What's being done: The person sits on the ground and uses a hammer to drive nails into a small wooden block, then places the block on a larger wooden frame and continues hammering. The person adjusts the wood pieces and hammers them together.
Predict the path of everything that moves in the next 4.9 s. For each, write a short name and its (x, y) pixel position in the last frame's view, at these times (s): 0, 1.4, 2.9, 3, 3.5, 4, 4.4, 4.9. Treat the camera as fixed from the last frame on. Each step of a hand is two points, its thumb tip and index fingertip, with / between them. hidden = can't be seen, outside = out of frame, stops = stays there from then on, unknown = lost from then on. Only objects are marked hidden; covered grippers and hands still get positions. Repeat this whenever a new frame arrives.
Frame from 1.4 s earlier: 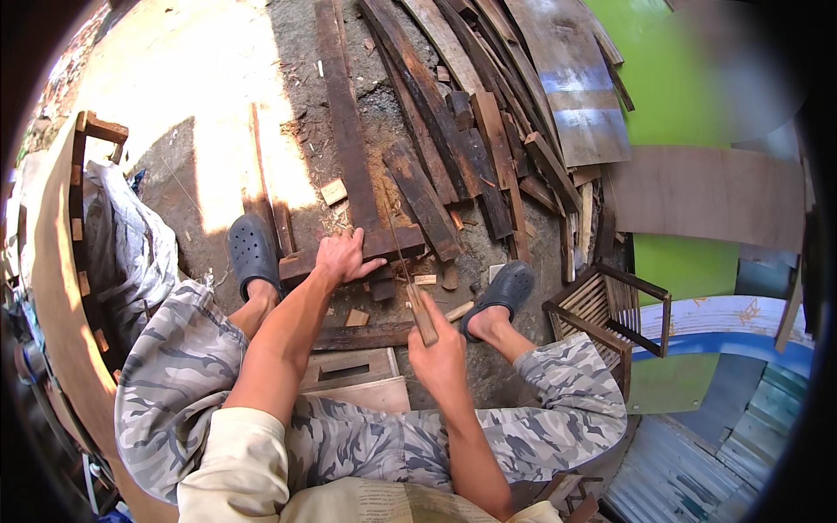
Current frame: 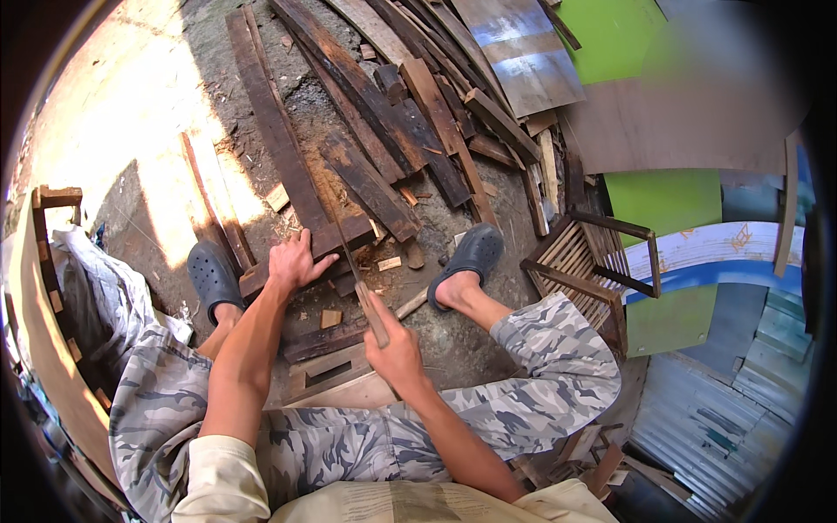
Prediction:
hand saw with wooden handle: (358, 281) (351, 235) (364, 292) (356, 260) (349, 249) (354, 280) (355, 278) (372, 312)
right hand: (373, 334)/(375, 294) (365, 292)/(368, 257) (381, 340)/(382, 294) (376, 316)/(377, 272) (371, 305)/(374, 266) (378, 333)/(377, 290) (376, 330)/(377, 287) (390, 366)/(392, 323)

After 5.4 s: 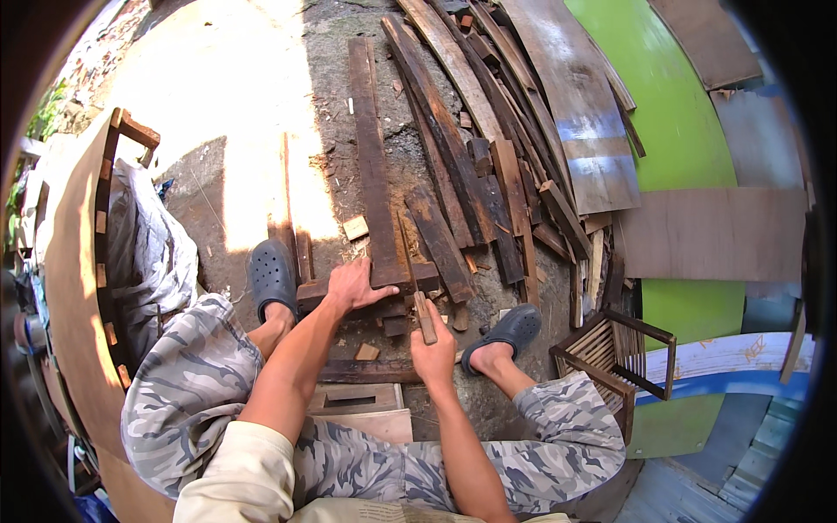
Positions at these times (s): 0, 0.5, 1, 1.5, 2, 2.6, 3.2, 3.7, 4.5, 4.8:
hand saw with wooden handle: (416, 288) (426, 296) (419, 302) (424, 331) (420, 340) (420, 321) (421, 326) (427, 360) (455, 425) (493, 415)
short dark wooden block: (368, 284) (374, 297) (374, 302) (371, 306) (370, 308) (371, 307) (371, 308) (372, 308) (373, 298) (372, 299)
left hand: (395, 294)/(361, 267) (401, 300)/(356, 291) (399, 317)/(378, 285) (386, 318)/(380, 292) (384, 321)/(378, 296) (384, 320)/(379, 295) (386, 321)/(381, 296) (385, 320)/(380, 295) (389, 312)/(380, 276) (422, 314)/(398, 266)
right hand: (417, 332)/(430, 298) (429, 342)/(440, 310) (421, 347)/(434, 315) (425, 382)/(439, 348) (422, 388)/(435, 352) (421, 374)/(434, 341) (425, 377)/(436, 342) (433, 409)/(443, 372) (457, 481)/(478, 448) (480, 475)/(502, 446)

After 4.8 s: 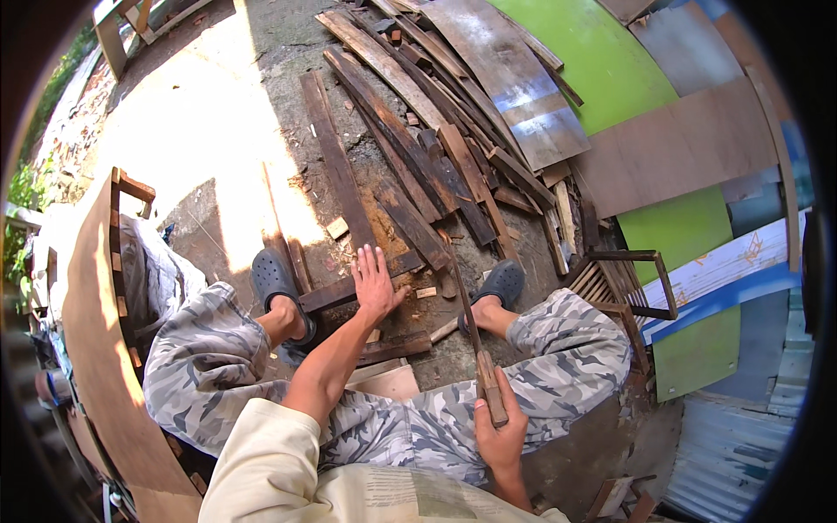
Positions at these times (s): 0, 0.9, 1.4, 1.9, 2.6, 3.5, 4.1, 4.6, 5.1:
hand saw with wooden handle: (477, 343) (439, 336) (431, 340) (425, 334) (458, 337) (449, 327) (422, 319) (412, 308) (407, 312)
left hand: (409, 288)/(379, 249) (390, 297)/(380, 266) (383, 294)/(361, 276) (382, 297)/(361, 284) (381, 294)/(363, 277) (373, 294)/(365, 260) (385, 282)/(363, 259) (383, 280)/(354, 266) (385, 283)/(354, 268)
right hand: (480, 405)/(496, 374) (452, 390)/(462, 355) (442, 397)/(451, 365) (440, 386)/(450, 355) (475, 395)/(488, 363) (463, 384)/(478, 353) (435, 370)/(450, 340) (424, 360)/(438, 329) (418, 368)/(434, 335)

